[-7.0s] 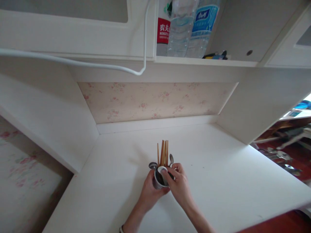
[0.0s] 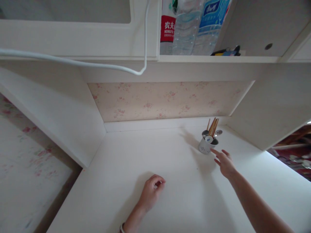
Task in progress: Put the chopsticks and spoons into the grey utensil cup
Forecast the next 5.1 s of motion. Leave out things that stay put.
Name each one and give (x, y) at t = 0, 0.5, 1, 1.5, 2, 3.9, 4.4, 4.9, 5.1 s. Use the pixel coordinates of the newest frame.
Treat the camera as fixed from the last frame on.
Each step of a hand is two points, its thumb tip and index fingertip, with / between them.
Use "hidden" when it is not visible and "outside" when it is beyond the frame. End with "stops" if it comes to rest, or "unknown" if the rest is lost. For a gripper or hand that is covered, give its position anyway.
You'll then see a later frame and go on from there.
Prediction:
grey perforated utensil cup: (207, 145) (207, 145) (189, 151) (149, 200) (155, 198) (171, 185) (171, 188) (170, 189) (167, 182)
bunch of wooden chopsticks: (213, 128) (212, 128) (190, 131) (136, 170) (136, 173) (127, 133) (120, 144) stops
metal spoon: (218, 133) (217, 133) (195, 136) (141, 170) hidden hidden hidden hidden hidden
metal spoon: (205, 134) (205, 134) (186, 139) (140, 182) (142, 172) hidden (123, 146) stops
white ceramic spoon: (208, 139) (208, 139) (190, 144) (148, 185) (146, 176) hidden hidden (113, 139) (113, 139)
left hand: (164, 183)/(166, 184) (163, 182)/(165, 183) (151, 171)/(154, 166) (136, 165)/(145, 159) (136, 164)/(141, 161) (130, 133)/(127, 132) unknown
right hand: (210, 149)/(220, 149) (202, 145)/(216, 141) (183, 157)/(186, 149) (152, 211)/(146, 192) (161, 187)/(152, 207) (169, 190)/(169, 180) (169, 190)/(169, 183) (168, 190)/(168, 182) (168, 182)/(167, 174)

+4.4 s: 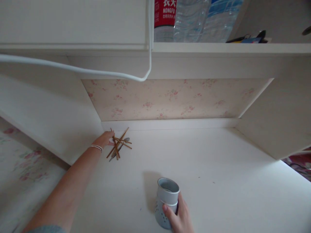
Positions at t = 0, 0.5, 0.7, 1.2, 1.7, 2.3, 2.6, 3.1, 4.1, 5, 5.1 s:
grey perforated utensil cup: (167, 203) (166, 202) (164, 194) (144, 138) (140, 132) stops
right hand: (165, 204)/(165, 193) (164, 204)/(165, 192) (165, 195)/(164, 184) (140, 144)/(146, 134) (138, 139)/(145, 128) (156, 181)/(156, 178) (157, 192)/(156, 189) (159, 189)/(155, 189) (161, 187)/(159, 188) (162, 191)/(160, 193) (160, 192)/(158, 195)

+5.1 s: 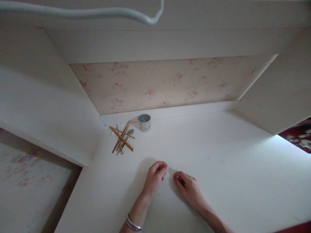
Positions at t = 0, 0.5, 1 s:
right hand: (176, 177)/(174, 180) (171, 185)/(169, 187) (171, 183)/(169, 185)

